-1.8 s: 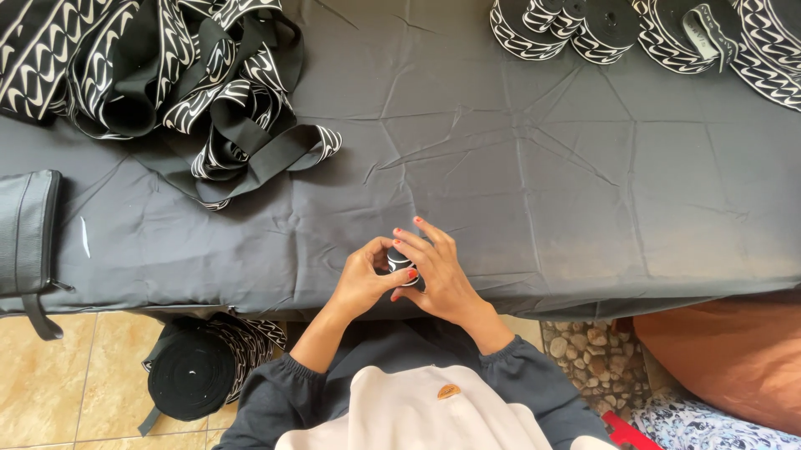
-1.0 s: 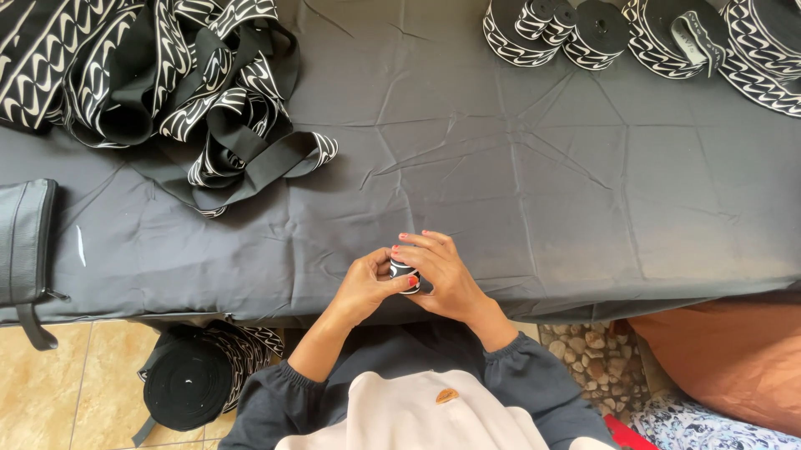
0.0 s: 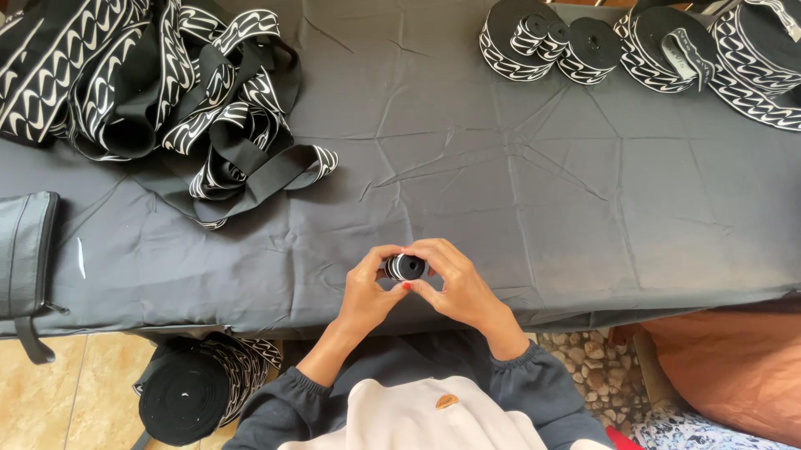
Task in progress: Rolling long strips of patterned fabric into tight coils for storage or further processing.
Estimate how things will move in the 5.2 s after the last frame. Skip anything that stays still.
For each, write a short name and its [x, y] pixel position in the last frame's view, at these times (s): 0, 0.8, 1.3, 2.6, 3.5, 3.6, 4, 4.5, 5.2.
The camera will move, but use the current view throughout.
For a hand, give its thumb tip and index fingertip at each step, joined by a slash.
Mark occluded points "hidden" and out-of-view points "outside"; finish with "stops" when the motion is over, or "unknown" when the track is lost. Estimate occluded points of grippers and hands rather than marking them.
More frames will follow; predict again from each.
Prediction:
small coil of black-and-white patterned fabric: [405, 266] outside outside [553, 11] stops
long black-and-white patterned fabric strip: [278, 172] [278, 172] [278, 172] [278, 172] [278, 172] [278, 172] [262, 177] [245, 134] [351, 182]
left hand: [410, 282]/[400, 250] [413, 279]/[396, 238] [410, 270]/[408, 249] [401, 259]/[408, 247] [363, 236]/[361, 221] [332, 210]/[327, 197] [231, 157]/[209, 140] [206, 93]/[169, 57] [366, 131]/[378, 89]
right hand: [404, 280]/[403, 251] outside outside outside [436, 214]/[430, 198] [428, 235]/[423, 218] [432, 266]/[427, 249] [441, 270]/[433, 256] [379, 216]/[424, 158]

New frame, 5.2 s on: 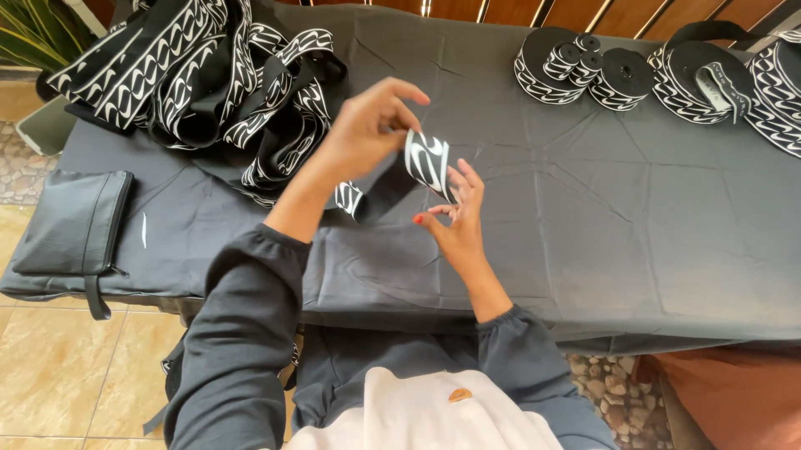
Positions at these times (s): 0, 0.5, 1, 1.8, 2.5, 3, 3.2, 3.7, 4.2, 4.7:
long black-and-white patterned fabric strip: [390, 185] [395, 242] [392, 233] [397, 225] [377, 235] [374, 249] [375, 250] [378, 250] [384, 262] [370, 265]
left hand: [409, 139]/[424, 103] [354, 200]/[368, 189] [380, 244]/[376, 214] [386, 213]/[370, 193] [439, 259]/[440, 211] [393, 258]/[402, 259] [388, 277]/[403, 250] [442, 258]/[442, 238] [450, 257]/[455, 231] [448, 264]/[460, 238]
right hand: [413, 218]/[458, 168] [458, 228]/[463, 212] [471, 260]/[454, 260] [418, 272]/[430, 253] [492, 254]/[494, 226] [552, 233]/[534, 216] [537, 234]/[533, 219] [463, 203]/[473, 175] [475, 212]/[479, 204] [494, 230]/[488, 219]

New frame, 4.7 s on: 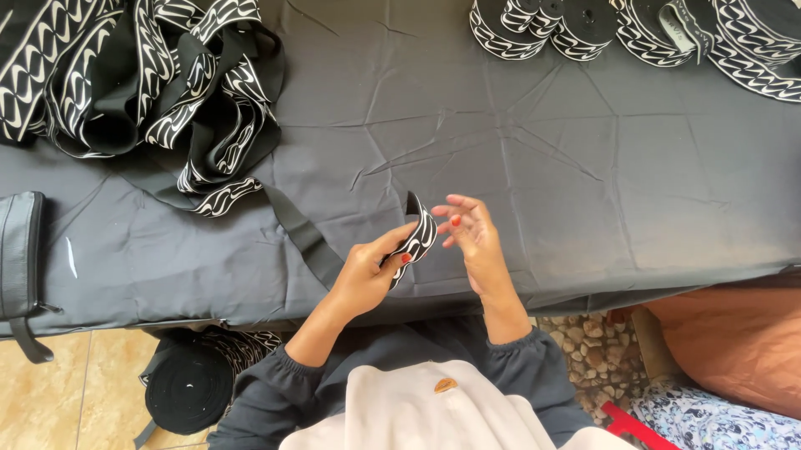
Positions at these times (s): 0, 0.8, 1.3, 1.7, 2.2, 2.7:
long black-and-white patterned fabric strip: [328, 262] [332, 234] stops
left hand: [409, 256]/[419, 227] [391, 254]/[427, 258] [394, 262]/[416, 237] [399, 273]/[414, 237] [390, 270]/[400, 242] [369, 256]/[397, 245]
right hand: [455, 215]/[449, 201] [421, 271]/[424, 270] [426, 272]/[422, 272] [423, 263]/[412, 271] [410, 272]/[407, 270] [407, 267]/[405, 267]

